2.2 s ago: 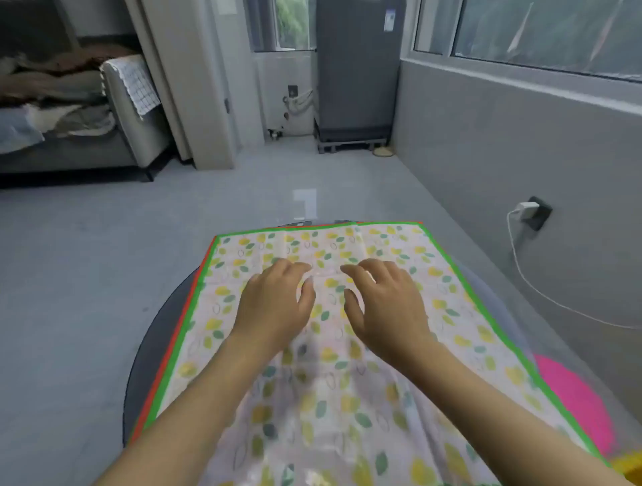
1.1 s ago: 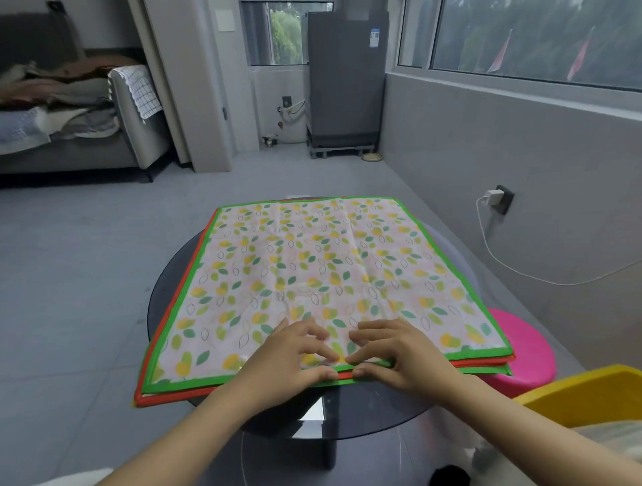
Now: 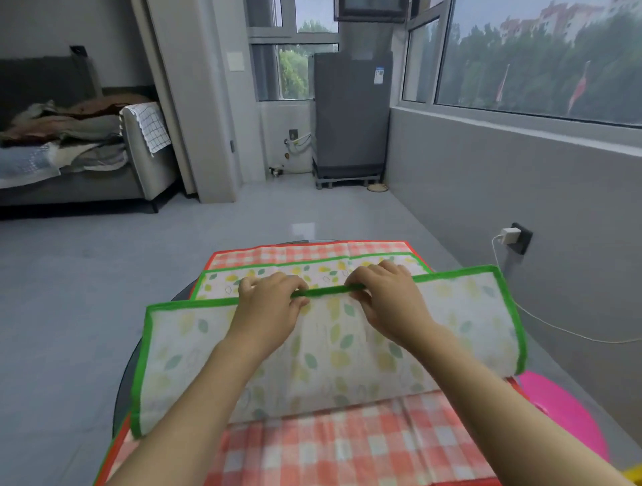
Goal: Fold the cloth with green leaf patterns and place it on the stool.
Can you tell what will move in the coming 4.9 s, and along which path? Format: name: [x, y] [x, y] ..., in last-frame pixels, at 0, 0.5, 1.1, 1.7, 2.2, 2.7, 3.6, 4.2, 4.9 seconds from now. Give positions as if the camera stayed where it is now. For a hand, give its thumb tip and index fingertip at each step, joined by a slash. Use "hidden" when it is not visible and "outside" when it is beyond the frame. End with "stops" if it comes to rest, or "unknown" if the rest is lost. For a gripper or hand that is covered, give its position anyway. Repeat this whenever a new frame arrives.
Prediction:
green-edged leaf-patterned cloth: [329, 326] [323, 331] [322, 326] [322, 326] [322, 326] [322, 326] [330, 374] [327, 369] [324, 356]
left hand: [307, 288]/[307, 281] [304, 317]/[311, 304] [332, 345]/[327, 312] [332, 345]/[326, 314] [245, 350]/[239, 319] [319, 419]/[314, 403] [316, 485]/[307, 482] [316, 316]/[317, 310] [301, 260]/[302, 265]
right hand: [354, 287]/[350, 282] [345, 308]/[340, 302] [364, 341]/[360, 313] [359, 333]/[355, 308] [347, 346]/[341, 313] [344, 428]/[339, 400] outside [345, 331]/[342, 321] [356, 259]/[356, 262]

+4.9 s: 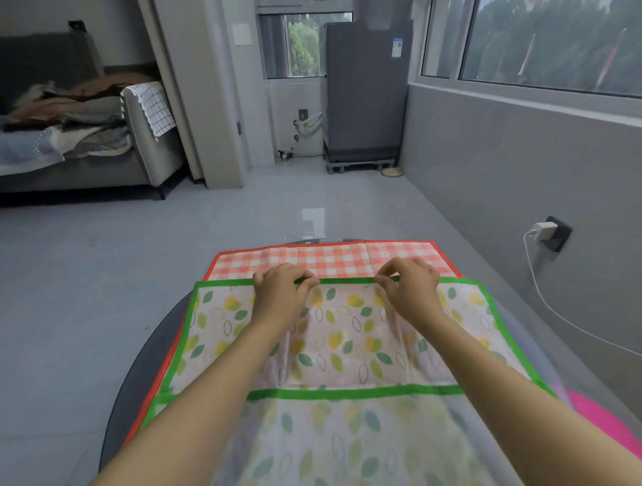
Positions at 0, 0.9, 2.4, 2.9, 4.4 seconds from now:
green-edged leaf-patterned cloth: [341, 386] outside [352, 481] [352, 481] [364, 472]
left hand: [315, 271]/[316, 277] outside [352, 447]/[343, 380] [350, 459]/[345, 382] [218, 415]/[203, 387]
right hand: [378, 269]/[378, 273] outside [369, 433]/[363, 378] [457, 408]/[465, 356] outside/[269, 420]

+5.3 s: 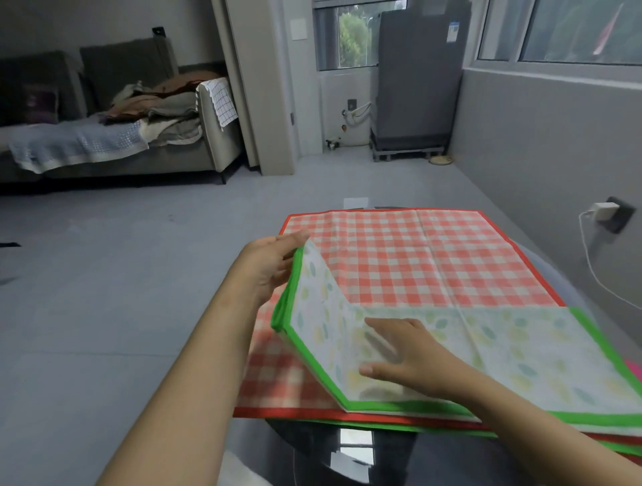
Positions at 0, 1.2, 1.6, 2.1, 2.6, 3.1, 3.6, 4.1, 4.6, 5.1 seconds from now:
green-edged leaf-patterned cloth: [436, 356] [478, 361] [471, 363] [440, 326] [444, 327] [444, 327] [441, 329] [446, 318] [449, 346] [452, 362]
left hand: [310, 235]/[302, 246] [433, 300]/[432, 301] [426, 303]/[426, 301] [398, 316]/[385, 303] [419, 340]/[413, 302] [423, 312]/[412, 313] [400, 288]/[389, 289] [396, 277]/[395, 283] [380, 273]/[392, 296] [408, 308]/[410, 306]
right hand: [357, 370]/[361, 315] [443, 359]/[458, 318] [447, 359]/[458, 312] [451, 314]/[443, 303] [457, 356]/[445, 310] [464, 331]/[465, 308] [483, 302]/[491, 309] [487, 296]/[491, 295] [512, 294]/[493, 309] [486, 317]/[488, 314]

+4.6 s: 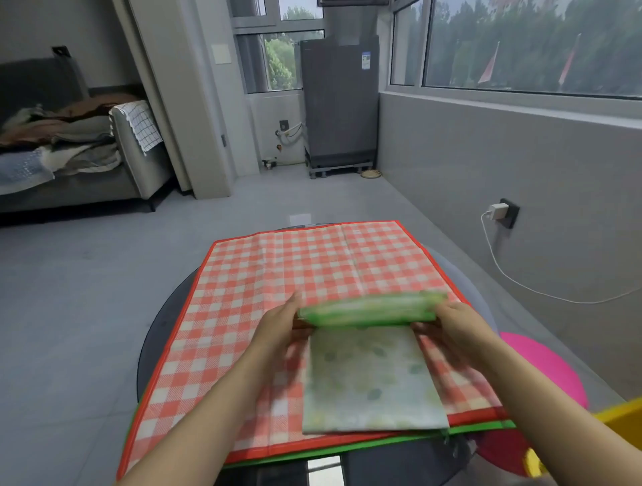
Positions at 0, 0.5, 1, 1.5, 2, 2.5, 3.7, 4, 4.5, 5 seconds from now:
green-edged leaf-patterned cloth: [369, 356] [372, 371] [367, 372] [367, 372] [368, 372] [438, 333] [566, 323] [530, 363] [527, 364] [537, 366]
left hand: [301, 293]/[314, 314] [329, 324]/[332, 322] [361, 351]/[359, 314] [336, 345]/[321, 312] [326, 343]/[324, 319] [382, 284]/[390, 273] [532, 341]/[516, 319] [505, 383]/[491, 358] [501, 382]/[490, 359] [611, 340]/[595, 313]
right hand: [419, 296]/[407, 313] [399, 322]/[401, 318] [373, 344]/[376, 312] [389, 342]/[398, 309] [393, 326]/[400, 326] [483, 270]/[478, 281] [605, 351]/[607, 332] [562, 391]/[565, 371] [559, 390]/[563, 371] [630, 330]/[623, 318]

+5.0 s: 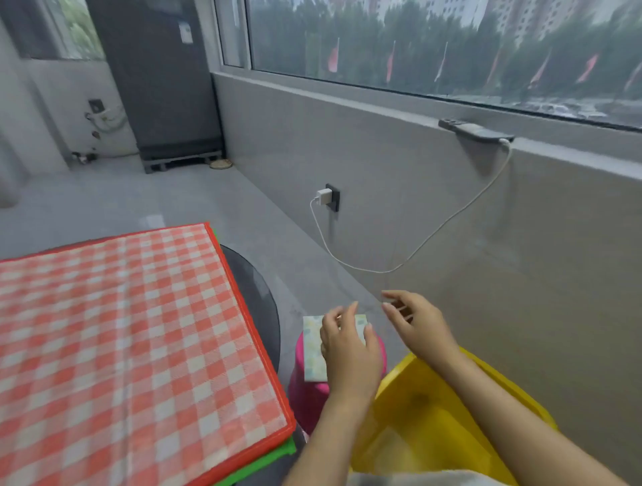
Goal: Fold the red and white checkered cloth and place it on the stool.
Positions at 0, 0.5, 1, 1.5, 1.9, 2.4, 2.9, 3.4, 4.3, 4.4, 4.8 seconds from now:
red and white checkered cloth: [110, 346] [110, 346] [110, 346] [110, 346] [117, 360] [94, 339] [101, 364] [104, 355] [22, 372] stops
left hand: [366, 321]/[357, 297] [166, 331]/[172, 280] outside/[39, 450] outside outside outside outside outside/[7, 346] [38, 401]/[35, 356] stops
right hand: [384, 305]/[381, 293] [199, 303]/[197, 281] [28, 482]/[53, 440] outside outside outside/[29, 433] [19, 338]/[40, 328] [85, 330]/[94, 330] [28, 380]/[63, 340] [39, 385]/[85, 335] [171, 327]/[188, 295]

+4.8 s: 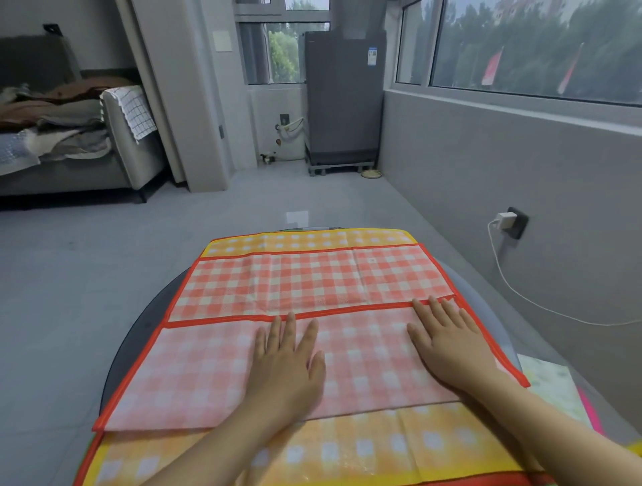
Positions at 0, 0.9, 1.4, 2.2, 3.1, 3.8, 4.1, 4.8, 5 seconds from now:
red and white checkered cloth: [313, 323] [313, 323] [313, 323] [313, 322] [321, 367] stops
left hand: [319, 345]/[313, 309] [243, 341]/[244, 309] [255, 302]/[257, 287] [275, 247]/[274, 249] [259, 329]/[262, 326] [268, 431]/[268, 421] [272, 437]/[264, 421] [313, 354]/[302, 313] [314, 356]/[302, 314]
right hand: [410, 319]/[417, 293] [328, 330]/[325, 302] [333, 295]/[329, 281] [339, 247]/[338, 249] [372, 321]/[368, 320] [371, 410]/[370, 404] [364, 425]/[365, 412] [357, 422]/[363, 413] [348, 412]/[363, 404]

